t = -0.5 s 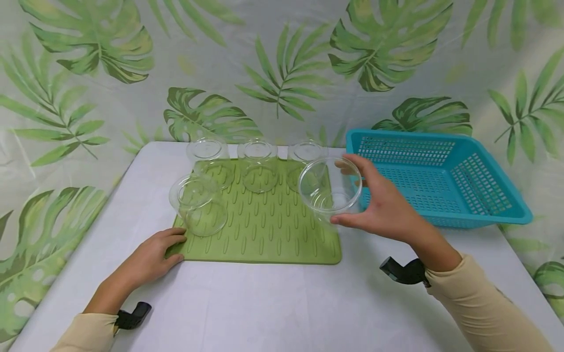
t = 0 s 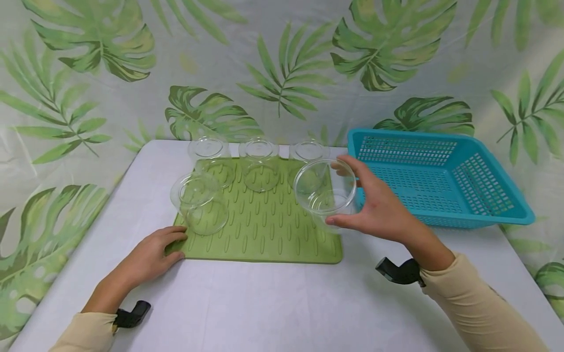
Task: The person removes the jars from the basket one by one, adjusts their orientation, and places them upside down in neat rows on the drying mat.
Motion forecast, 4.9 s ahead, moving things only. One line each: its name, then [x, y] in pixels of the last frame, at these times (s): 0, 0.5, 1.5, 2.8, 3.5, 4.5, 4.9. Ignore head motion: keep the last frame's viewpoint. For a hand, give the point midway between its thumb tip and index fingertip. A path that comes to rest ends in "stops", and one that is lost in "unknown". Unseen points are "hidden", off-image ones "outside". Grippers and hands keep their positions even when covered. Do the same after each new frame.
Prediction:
clear plastic jar: [325, 195] [321, 196] [302, 194] [295, 204] [302, 207] [317, 192] [318, 191]
left hand: [190, 242] [152, 194] [303, 190] [296, 199] [284, 199] [286, 175] [287, 177]
right hand: [335, 189] [332, 189] [311, 199] [303, 208] [319, 212] [348, 186] [353, 184]

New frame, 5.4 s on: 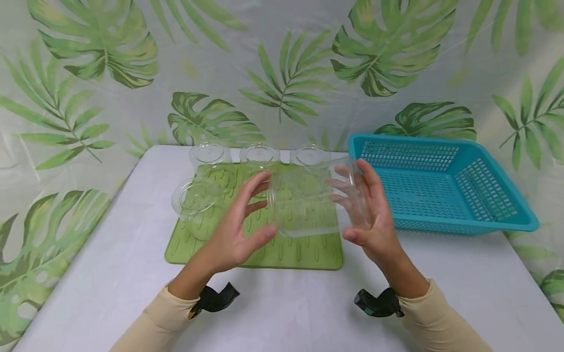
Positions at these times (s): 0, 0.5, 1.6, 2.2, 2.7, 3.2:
clear plastic jar: [318, 198] [331, 199] [384, 203] [401, 200] [396, 194] [368, 191]
left hand: [278, 196] [219, 205] [190, 234] [194, 242] stops
right hand: [354, 191] [364, 193] [403, 202] [420, 202] [412, 193] [377, 187]

